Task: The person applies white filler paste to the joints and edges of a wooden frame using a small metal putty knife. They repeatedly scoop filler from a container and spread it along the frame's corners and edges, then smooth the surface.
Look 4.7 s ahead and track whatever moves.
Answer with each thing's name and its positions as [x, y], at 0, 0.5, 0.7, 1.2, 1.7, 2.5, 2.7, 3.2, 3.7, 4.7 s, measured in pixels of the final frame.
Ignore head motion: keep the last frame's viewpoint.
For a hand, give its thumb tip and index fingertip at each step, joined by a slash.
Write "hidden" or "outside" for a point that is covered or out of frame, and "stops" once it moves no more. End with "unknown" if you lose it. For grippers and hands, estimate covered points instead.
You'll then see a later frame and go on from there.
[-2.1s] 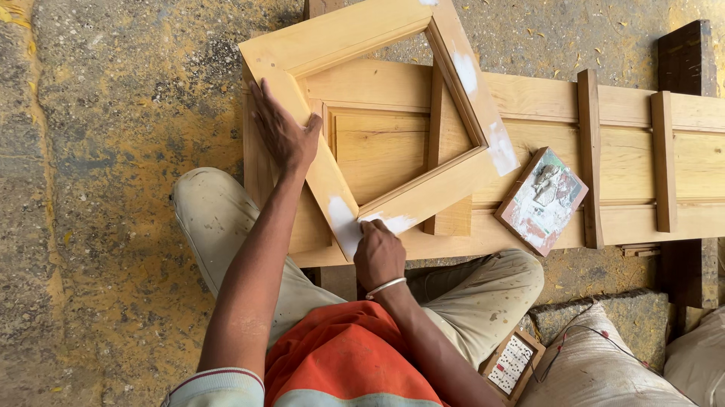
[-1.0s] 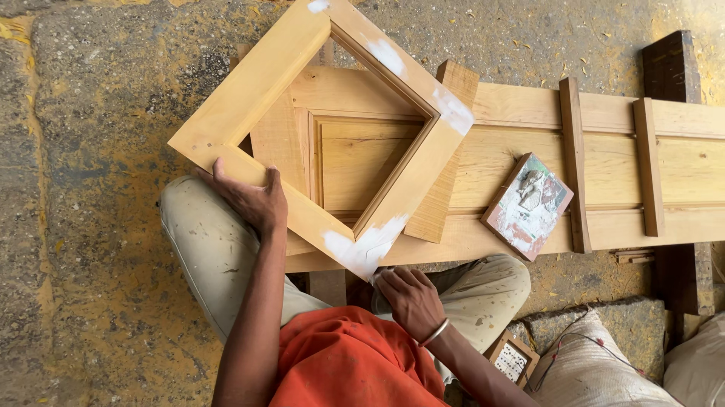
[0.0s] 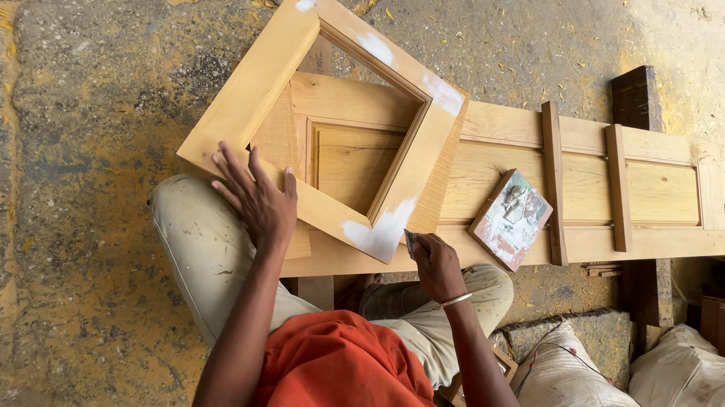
small metal putty knife: [411, 242] [379, 218] [367, 226] [396, 207] [377, 230] [325, 222] [363, 248] [405, 208] [387, 235] [398, 244]
left hand: [288, 169]/[253, 149] [298, 154]/[285, 151] [296, 153]/[284, 149] [292, 152]/[283, 149] [289, 151]/[280, 149] [285, 150]/[278, 152] stops
right hand: [414, 244]/[410, 238] [380, 219]/[381, 228] [379, 217]/[378, 230] [403, 208]/[398, 206] [376, 236]/[373, 231] [343, 226]/[324, 222] [378, 253]/[362, 248] [415, 215]/[407, 209] [396, 239]/[384, 237] [418, 243]/[399, 234]

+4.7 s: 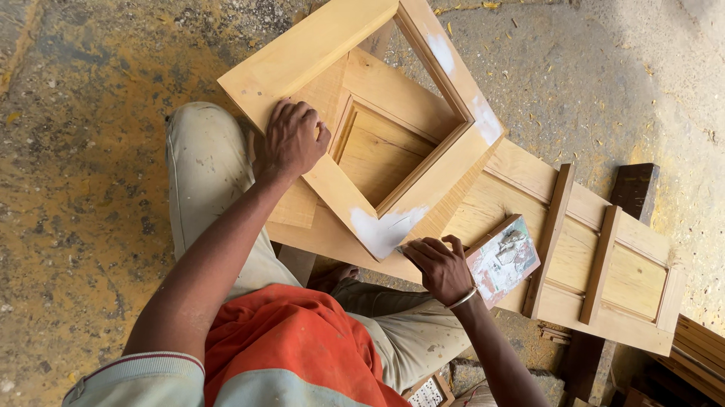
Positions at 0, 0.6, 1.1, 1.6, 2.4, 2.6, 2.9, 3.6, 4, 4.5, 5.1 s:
small metal putty knife: [404, 250] [394, 232] [436, 255] [425, 273] [391, 283] [370, 206] [364, 119] stops
left hand: [322, 121]/[314, 121] [322, 123]/[314, 124] [325, 123]/[318, 125] [394, 263]/[392, 250] [391, 277]/[357, 287] [365, 209]/[336, 227] [358, 121]/[342, 132] [356, 116]/[345, 126] stops
right hand: [424, 254]/[408, 240] [399, 240]/[390, 233] [441, 264]/[439, 253] [437, 279]/[435, 272] [414, 274]/[411, 254] [423, 260]/[422, 241] [408, 230]/[396, 224] [404, 221]/[389, 216] [397, 222]/[384, 218] [401, 242]/[385, 219] [403, 233]/[389, 216]

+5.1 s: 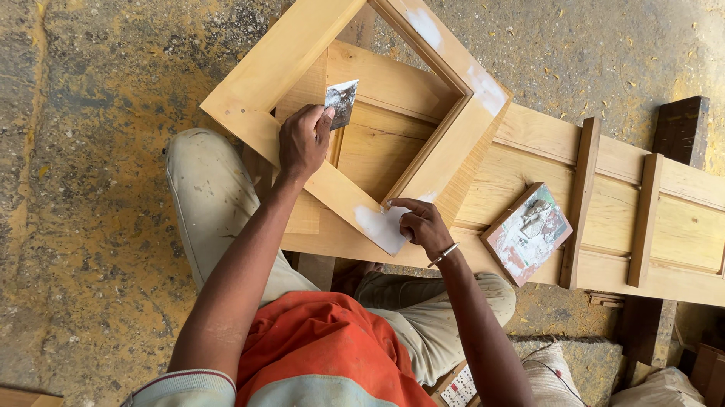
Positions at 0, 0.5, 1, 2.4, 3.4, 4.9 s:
small metal putty knife: [340, 105] [339, 102] [339, 103] [337, 102] [338, 101] [347, 123]
right hand: [405, 221]/[390, 205] [400, 233]/[385, 202] [404, 217]/[387, 197] [402, 238]/[385, 202] [406, 238]/[388, 201] [406, 205]/[414, 168]

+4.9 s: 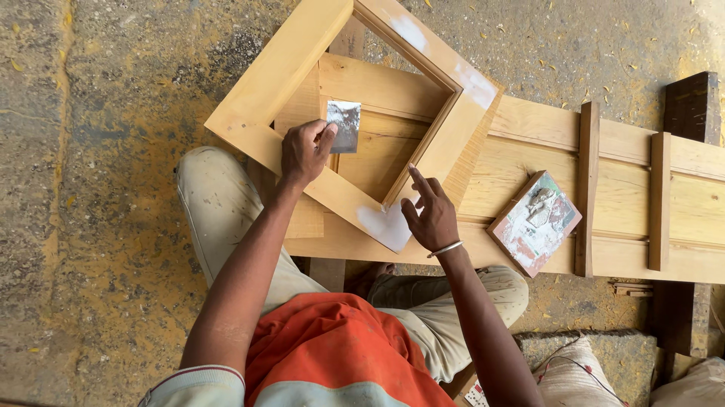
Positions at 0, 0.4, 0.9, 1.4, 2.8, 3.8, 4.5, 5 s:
small metal putty knife: [342, 127] [347, 143] [349, 144] [346, 137] stops
right hand: [404, 200]/[409, 164] [374, 160]/[356, 123] [389, 162]/[379, 131] [409, 212]/[395, 208] [407, 223]/[382, 202] [405, 233]/[387, 202] [403, 224]/[389, 201] [404, 237]/[386, 210]

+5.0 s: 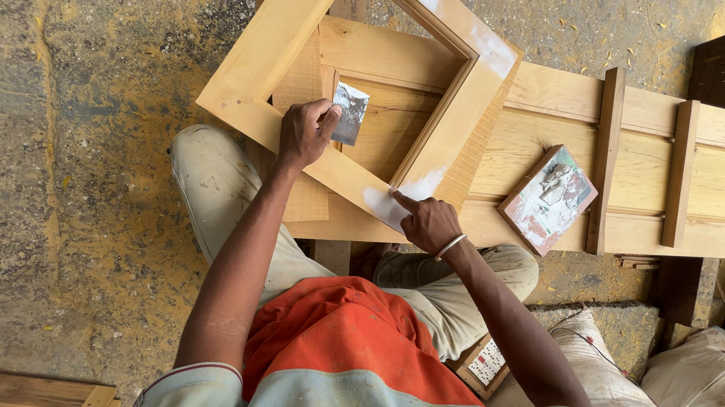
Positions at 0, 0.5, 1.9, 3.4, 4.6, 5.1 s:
square wooden frame: [360, 77] [360, 77] [360, 77] [389, 97] stops
small metal putty knife: [349, 114] [348, 111] [418, 158] [452, 170] stops
left hand: [340, 105]/[323, 123] [340, 103]/[322, 122] [402, 156]/[397, 173] [416, 219]/[396, 175] stops
right hand: [413, 219]/[393, 190] [418, 203]/[402, 180] [425, 185]/[425, 187] [459, 172]/[465, 166] [459, 173]/[461, 166] [457, 171]/[458, 166]

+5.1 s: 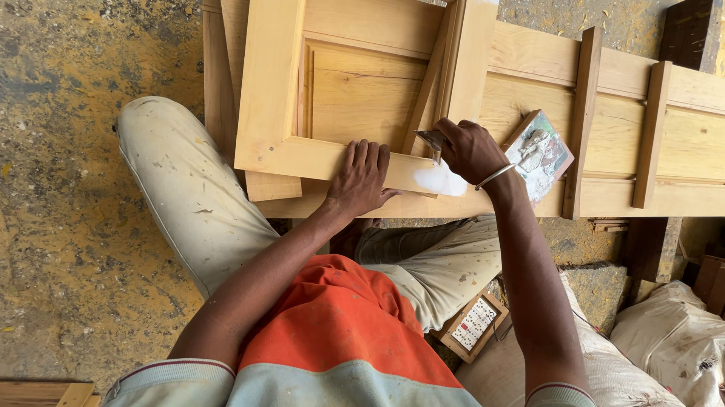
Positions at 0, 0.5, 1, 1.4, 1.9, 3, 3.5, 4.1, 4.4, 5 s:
small metal putty knife: [432, 142] [429, 149] [431, 150] [447, 143] [450, 144] [493, 174] [488, 175] [454, 143] [442, 147] [439, 152]
left hand: [401, 194]/[378, 147] [399, 193]/[377, 146] [399, 193]/[378, 145] [398, 194]/[376, 147] [398, 193]/[376, 147] [423, 202]/[427, 152] [422, 199]/[430, 162] [404, 130]/[400, 148] [399, 124]/[389, 155] [397, 123]/[393, 156]
right hand: [438, 140]/[438, 136] [434, 153]/[433, 150] [440, 154]/[436, 154] [445, 150]/[453, 160] [443, 149]/[447, 162] [487, 179]/[484, 181] [480, 181]/[478, 181] [451, 151]/[459, 158] [450, 152]/[448, 154] [448, 161]/[450, 164]

